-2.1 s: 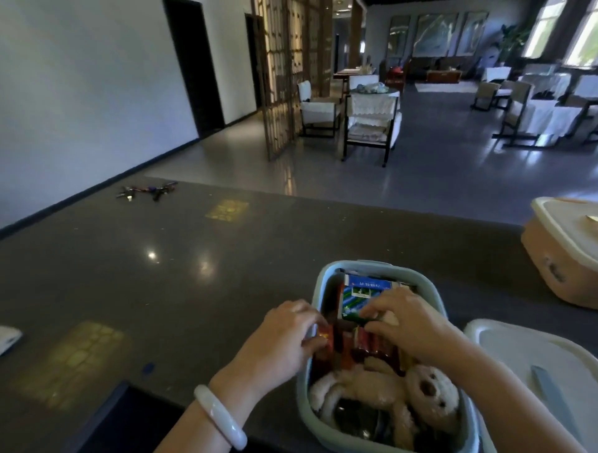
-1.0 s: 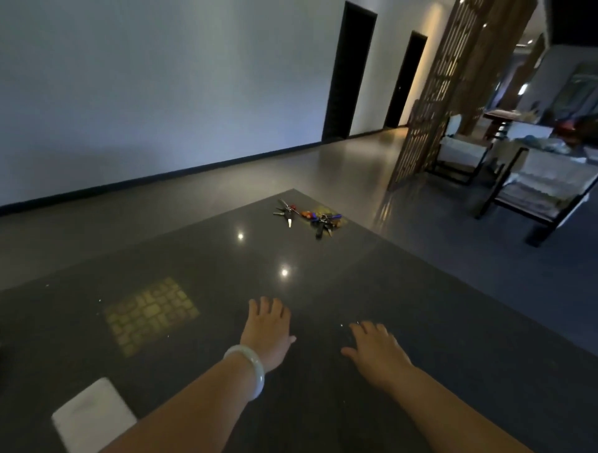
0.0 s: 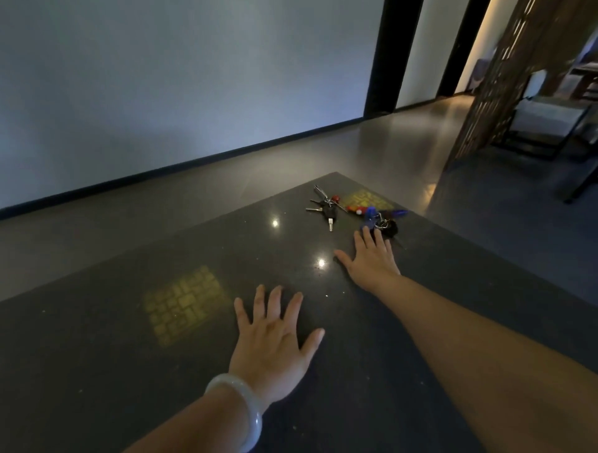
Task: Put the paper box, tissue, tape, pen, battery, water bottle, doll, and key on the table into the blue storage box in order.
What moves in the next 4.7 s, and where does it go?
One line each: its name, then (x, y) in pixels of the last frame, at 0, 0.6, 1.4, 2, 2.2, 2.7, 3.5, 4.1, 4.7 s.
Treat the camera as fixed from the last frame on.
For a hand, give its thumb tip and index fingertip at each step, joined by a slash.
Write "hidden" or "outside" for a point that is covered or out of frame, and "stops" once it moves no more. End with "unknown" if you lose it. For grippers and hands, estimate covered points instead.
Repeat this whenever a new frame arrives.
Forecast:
key bunch with blue fobs: (382, 221) (381, 283) (394, 281) (394, 284) (394, 284) (402, 318) hidden hidden hidden
key bunch with red charm: (333, 206) (333, 206) (332, 206) (355, 242) (357, 242) (356, 298) outside hidden hidden
left hand: (322, 328)/(301, 290) (323, 330)/(302, 290) (351, 242)/(337, 216) (352, 256)/(341, 243) (361, 261)/(355, 235) (359, 331)/(346, 302) outside unknown
right hand: (337, 248)/(358, 229) (359, 298)/(375, 264) (368, 292)/(384, 268) (371, 295)/(385, 274) (371, 296)/(385, 272) (385, 323)/(388, 295) unknown

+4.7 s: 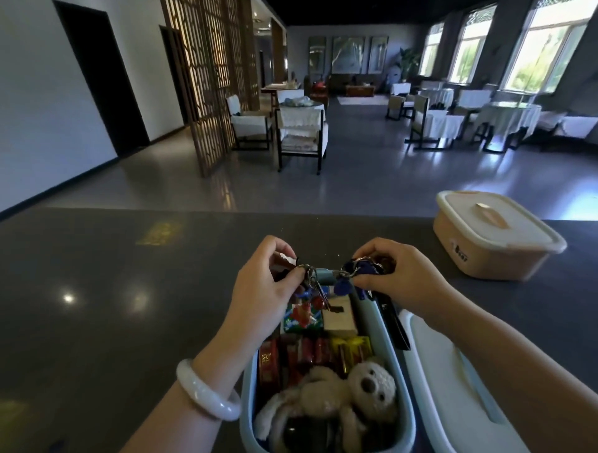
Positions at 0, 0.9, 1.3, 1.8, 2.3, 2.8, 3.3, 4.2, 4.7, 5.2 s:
key bunch with blue fobs: (360, 277) (327, 362) (311, 391) (311, 391) (311, 391) (311, 391) (321, 359) (344, 344) stops
key bunch with red charm: (301, 278) (281, 317) (288, 312) (294, 356) (288, 370) (289, 371) (296, 379) (288, 371) (283, 367) (283, 367)
left hand: (303, 267)/(296, 260) (282, 310)/(276, 307) (285, 300)/(278, 294) (284, 347)/(292, 328) (285, 353)/(292, 333) (288, 347)/(289, 327) (302, 354)/(304, 328) (342, 335)/(346, 310) (456, 341)/(446, 308) (444, 365)/(423, 329)
right hand: (351, 282)/(353, 263) (336, 338)/(327, 325) (310, 339)/(300, 311) (313, 347)/(314, 342) (297, 367)/(301, 356) (302, 363)/(307, 359) (320, 345)/(318, 332) (353, 313)/(348, 301) (467, 320)/(460, 300) (513, 359)/(516, 339)

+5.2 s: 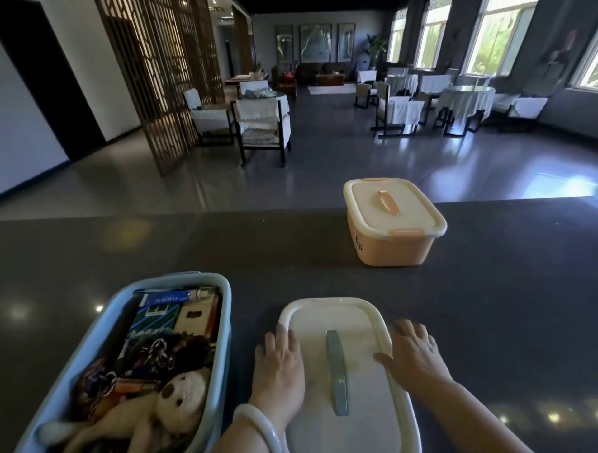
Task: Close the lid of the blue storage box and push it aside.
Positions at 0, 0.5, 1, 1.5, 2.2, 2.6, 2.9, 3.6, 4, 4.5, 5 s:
white lid with blue handle: (338, 372) (344, 368) (292, 316) (131, 356) (133, 367) (131, 368) (89, 383) (86, 393) (92, 390) (99, 383) (145, 362)
left hand: (302, 360)/(290, 326) (313, 362)/(283, 347) (230, 308)/(233, 294) (55, 363)/(72, 330) (73, 358)/(74, 330) (82, 371)/(91, 329) (99, 385)/(124, 345) (102, 390)/(124, 349) (101, 390)/(124, 348) (104, 378)/(123, 340) (143, 333)/(145, 298)
right hand: (373, 347)/(384, 326) (384, 355)/(396, 328) (339, 295)/(348, 275) (207, 312)/(207, 312) (210, 330)/(203, 315) (217, 328)/(228, 315) (71, 450)/(93, 387) outside/(91, 405) outside/(88, 402) (93, 442)/(101, 398) (162, 292)/(181, 265)

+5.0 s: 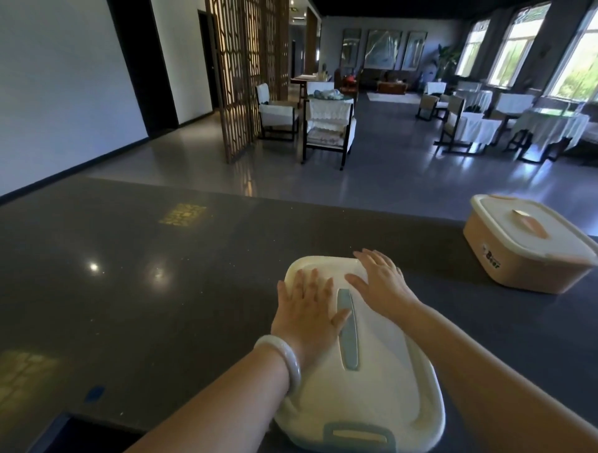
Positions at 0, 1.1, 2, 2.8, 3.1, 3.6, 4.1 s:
blue storage box: (313, 446) hidden (337, 401) (359, 358) (381, 306) (389, 248) (386, 238)
white lid with blue handle: (349, 334) (348, 333) (349, 342) (365, 302) (385, 263) (390, 215) (387, 207)
left hand: (347, 307)/(330, 275) (345, 306)/(331, 274) (325, 299)/(307, 260) (320, 288)/(312, 263) (348, 253)/(337, 235) (362, 207)/(353, 198) (361, 200)/(353, 191)
right hand: (347, 273)/(355, 251) (338, 268)/(344, 259) (414, 298)/(431, 298) (450, 314)/(452, 297) (457, 270)/(459, 259) (449, 217)/(447, 210) (439, 208)/(442, 204)

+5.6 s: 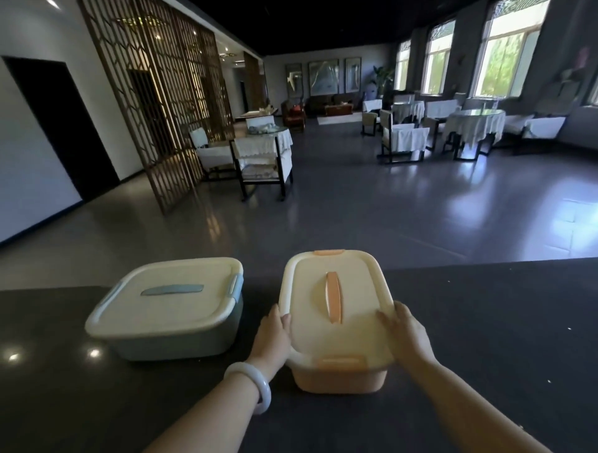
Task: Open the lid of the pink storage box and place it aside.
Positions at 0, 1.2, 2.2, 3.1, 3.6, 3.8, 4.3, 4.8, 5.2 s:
pink storage box: (338, 360) outside outside outside stops
white lid with pink handle: (335, 302) outside outside outside stops
left hand: (287, 310)/(284, 308) outside outside outside outside outside outside outside outside
right hand: (381, 310)/(388, 306) outside outside outside outside outside outside outside outside

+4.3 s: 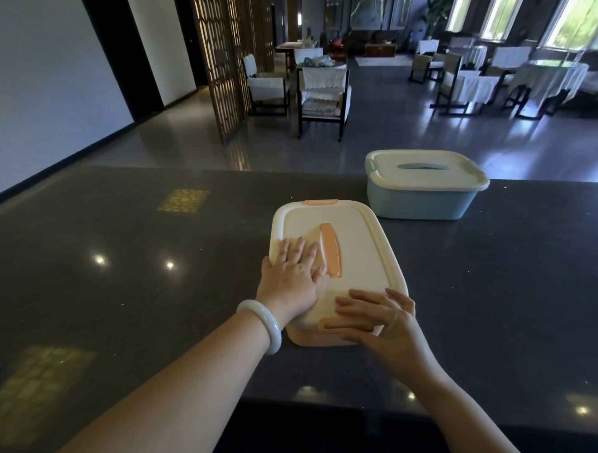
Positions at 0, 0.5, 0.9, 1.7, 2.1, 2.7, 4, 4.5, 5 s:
white lid with pink handle: (333, 259) (333, 259) (333, 259) (333, 259) (332, 256) (332, 261) (477, 304) (482, 303) (497, 306)
left hand: (322, 265)/(315, 240) (325, 233)/(314, 211) (322, 244)/(316, 218) (324, 236)/(313, 214) (304, 229)/(289, 206) (291, 266)/(266, 248) (443, 309)/(411, 284) (446, 310)/(415, 286) (457, 265)/(441, 253)
right hand: (337, 332)/(336, 312) (341, 222)/(341, 207) (315, 201)/(317, 204) (320, 209)/(324, 198) (370, 253)/(390, 233) (375, 266)/(395, 250) (508, 315)/(527, 298) (513, 311)/(538, 296) (474, 252)/(469, 237)

